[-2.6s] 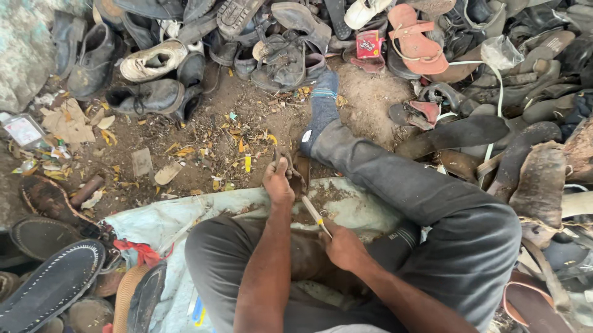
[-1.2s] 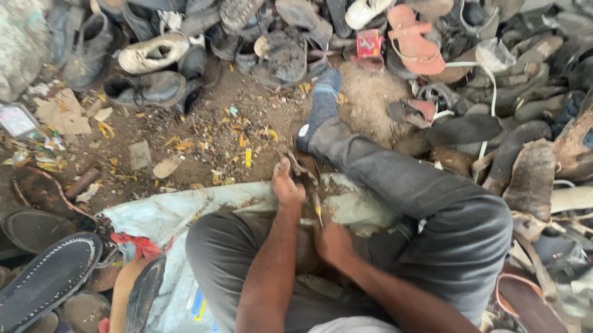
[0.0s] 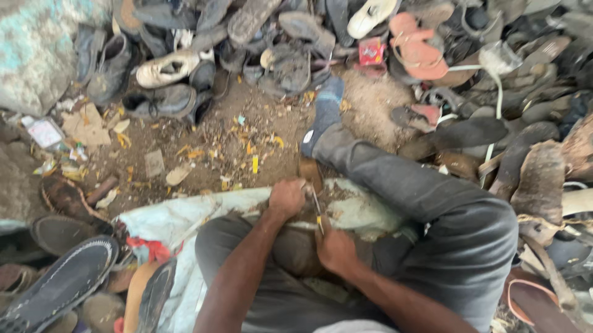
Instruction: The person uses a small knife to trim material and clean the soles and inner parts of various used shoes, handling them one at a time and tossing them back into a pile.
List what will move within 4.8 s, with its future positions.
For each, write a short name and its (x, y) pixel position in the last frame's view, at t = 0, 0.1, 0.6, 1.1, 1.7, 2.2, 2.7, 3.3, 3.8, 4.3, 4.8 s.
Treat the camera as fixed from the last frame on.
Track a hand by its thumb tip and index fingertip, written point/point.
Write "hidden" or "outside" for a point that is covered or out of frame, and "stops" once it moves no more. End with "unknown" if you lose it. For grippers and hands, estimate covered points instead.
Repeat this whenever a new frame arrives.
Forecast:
small knife with yellow band: (318, 215) (319, 216) (312, 216) (322, 192) (319, 191) (320, 195) (322, 173) (314, 179) (324, 189) (354, 195) (331, 196)
worn brown sandal sole: (309, 179) (311, 179) (304, 181) (310, 179) (315, 182) (322, 179) (313, 166) (313, 183) (313, 183) (311, 180) (304, 181)
left hand: (306, 188)/(301, 189) (307, 188)/(303, 189) (295, 191)/(296, 187) (308, 196)/(299, 197) (314, 203)/(302, 199) (312, 201)/(302, 200) (310, 180)/(297, 183) (309, 185)/(300, 181) (307, 193)/(300, 193) (306, 201)/(299, 198) (312, 185)/(289, 169)
right hand: (318, 231)/(323, 215) (318, 230)/(325, 214) (314, 229)/(318, 221) (330, 206)/(326, 189) (338, 204)/(327, 190) (336, 206)/(323, 187) (334, 193)/(334, 173) (330, 188)/(319, 177) (344, 199)/(328, 183) (368, 214)/(358, 198) (340, 206)/(334, 194)

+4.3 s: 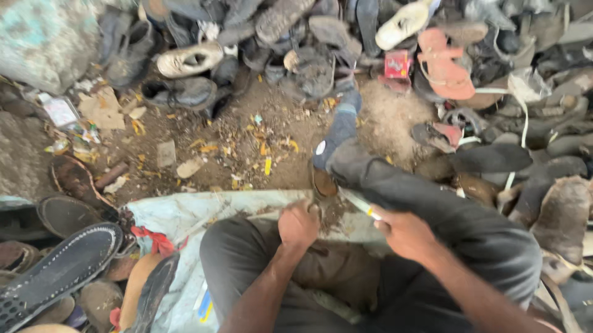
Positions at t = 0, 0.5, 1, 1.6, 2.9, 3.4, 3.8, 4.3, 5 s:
small knife with yellow band: (365, 207) (341, 205) (325, 200) (328, 201) (444, 121) (485, 87) (392, 138) (361, 131) (479, 55)
worn brown sandal sole: (322, 187) (315, 187) (291, 175) hidden hidden hidden hidden hidden hidden
pink flip-flop: (445, 64) (445, 64) (445, 64) (445, 64) (445, 64) (442, 61) (393, 103) (311, 157) (282, 153)
shoe with tan ridged sole: hidden hidden hidden hidden (483, 14) (483, 14) (483, 14) (483, 14) (468, 45)
left hand: (316, 207)/(308, 203) (323, 191)/(301, 173) (276, 175)/(276, 177) outside (276, 185)/(274, 176) (301, 193)/(295, 186) (302, 184)/(302, 187) (271, 174)/(274, 168) (272, 198)/(254, 189)
right hand: (378, 228)/(369, 211) (349, 216)/(344, 203) (336, 217)/(333, 203) (338, 216)/(332, 201) (403, 133)/(411, 133) (449, 86)/(458, 88) (384, 136)/(389, 131) (350, 140)/(357, 142) (455, 81)/(465, 80)

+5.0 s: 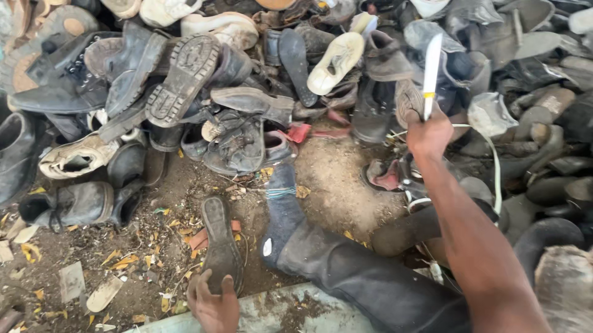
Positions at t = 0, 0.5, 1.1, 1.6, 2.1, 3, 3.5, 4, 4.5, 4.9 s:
small knife with yellow band: (430, 81) (420, 61) (361, 185) (341, 64) (328, 72) (329, 104) (249, 145) (360, 95) (299, 110) (329, 98)
pink flip-flop: (221, 245) (186, 210) (186, 210) (186, 210) (186, 210) (186, 210) hidden hidden hidden hidden
shoe with tan ridged sole: (410, 104) (220, 235) (193, 271) stops
dark leather strap shoe: (387, 57) (387, 60) (297, 138) (172, 238) stops
worn grid-pattern sole: hidden hidden hidden hidden hidden (208, 228) (173, 227) (173, 227) (173, 227) hidden
small red box: (297, 132) (297, 132) (297, 132) (297, 132) (297, 132) (297, 132) (239, 188) (242, 193) stops
small brown shoe: (329, 102) (329, 102) (329, 102) (329, 102) (329, 102) (306, 132) (273, 166) (224, 199) stops
black lace-up shoe: (372, 113) (372, 113) (372, 113) (372, 113) (372, 113) (372, 113) (372, 113) (369, 122) (286, 172) (161, 204)
cream white sneaker: (335, 63) (335, 63) (335, 63) (335, 63) (335, 61) (329, 79) stops
left hand: (229, 280)/(207, 273) (211, 272)/(190, 265) (203, 280)/(171, 274) (235, 278)/(205, 270) (237, 273)/(210, 265) (243, 270)/(206, 264) (241, 269)/(206, 259) (236, 271)/(211, 261) (236, 269)/(210, 258) (236, 271)/(214, 261)
right hand: (410, 112)/(421, 109) (389, 80)/(401, 92) (345, 195)/(345, 202) (346, 99)/(356, 57) (341, 93)/(347, 80) (318, 124)/(338, 125) (252, 185)/(257, 180) (359, 119)/(376, 110) (295, 149)/(311, 137) (343, 115)/(344, 104)

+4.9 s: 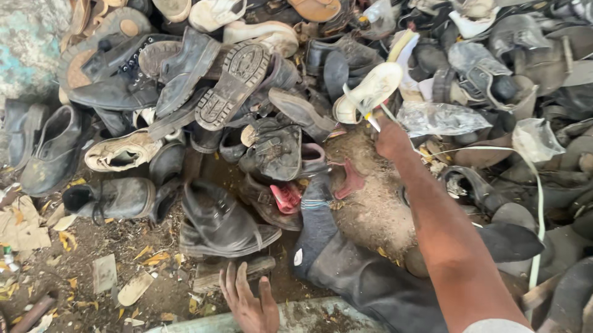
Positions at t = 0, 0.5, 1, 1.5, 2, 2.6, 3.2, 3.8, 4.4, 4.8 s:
small knife with yellow band: (363, 110) (364, 129) (361, 91) (332, 119) (328, 90) (251, 188) (349, 97) (344, 96) (334, 76) (357, 98)
cream white sneaker: (368, 93) (368, 93) (354, 116) (272, 271) (278, 264) stops
dark flat insole: (335, 76) (335, 76) (335, 76) (335, 76) (338, 83) (237, 231) (154, 312) stops
black slip-on shoe: (350, 54) (350, 54) (350, 54) (350, 54) (350, 61) (224, 203) (206, 260) stops
small red child's sandal: hidden hidden hidden (371, 105) (371, 105) (371, 105) (379, 103) (282, 247) (283, 253) (283, 253)
dusty grey shoe: hidden hidden hidden hidden hidden (350, 67) (350, 67) (350, 67) (360, 75) (372, 80)
left hand: (264, 277)/(242, 264) (264, 276)/(243, 262) (266, 272)/(244, 260) (230, 284)/(205, 275) (255, 284)/(245, 272) (260, 267)/(246, 257) (262, 276)/(248, 263) (261, 271)/(247, 257) (264, 279)/(249, 263) (266, 269)/(252, 254)
right hand: (376, 128)/(378, 116) (359, 148)/(360, 142) (352, 122)/(358, 116) (326, 141)/(329, 137) (338, 97)/(340, 88) (262, 218)/(260, 208) (360, 112)/(368, 107) (334, 131)/(335, 134) (340, 99)/(349, 79) (361, 120)/(369, 108)

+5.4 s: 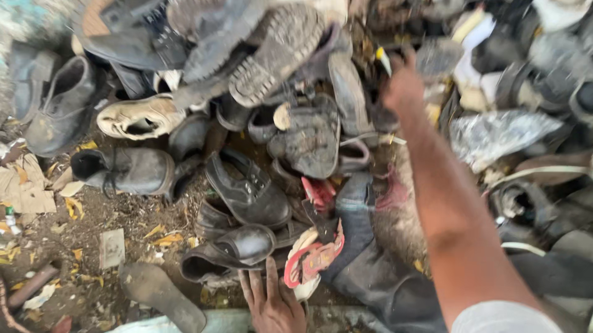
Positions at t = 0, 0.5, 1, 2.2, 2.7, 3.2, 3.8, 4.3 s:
small knife with yellow band: (381, 55) (428, 87) (334, 171) (393, 151) (379, 311) (364, 294) (369, 304) (368, 297)
small red child's sandal: (314, 256) (314, 256) (314, 256) (314, 256) (322, 252) (337, 321) (335, 294) (330, 296)
dusty grey shoe: (422, 60) (432, 71) (258, 180) (182, 206) stops
left hand: (280, 282)/(266, 260) (280, 267)/(266, 248) (285, 259)/(270, 240) (290, 257)/(269, 241) (306, 218)/(294, 215) (320, 297)/(304, 281) (350, 276)/(339, 260) (346, 286)/(339, 270)
right hand: (383, 73)/(387, 53) (411, 102)/(422, 89) (337, 191)/(336, 172) (369, 181)/(370, 181) outside (363, 319)/(370, 309) outside/(376, 318) (376, 321)/(378, 307)

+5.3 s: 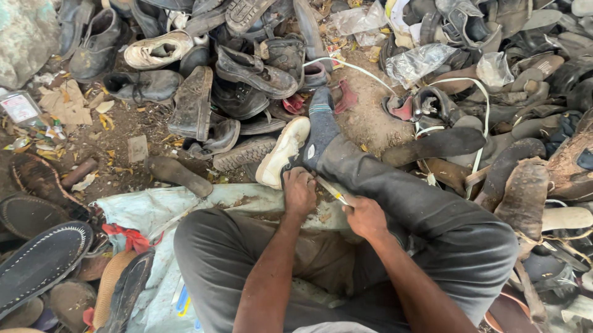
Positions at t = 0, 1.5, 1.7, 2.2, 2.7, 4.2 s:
small knife with yellow band: (335, 192) (336, 204) (333, 203) (332, 196) (327, 197) (312, 192)
left hand: (314, 180)/(313, 177) (308, 172)/(292, 160) (306, 168)/(295, 163) (307, 173)/(287, 155) (297, 178)/(296, 152) (292, 173)/(289, 167)
right hand: (345, 208)/(345, 198) (345, 221)/(344, 211) (341, 219)/(341, 208) (339, 209)/(338, 199) (335, 213)/(334, 200) (318, 207)/(318, 193)

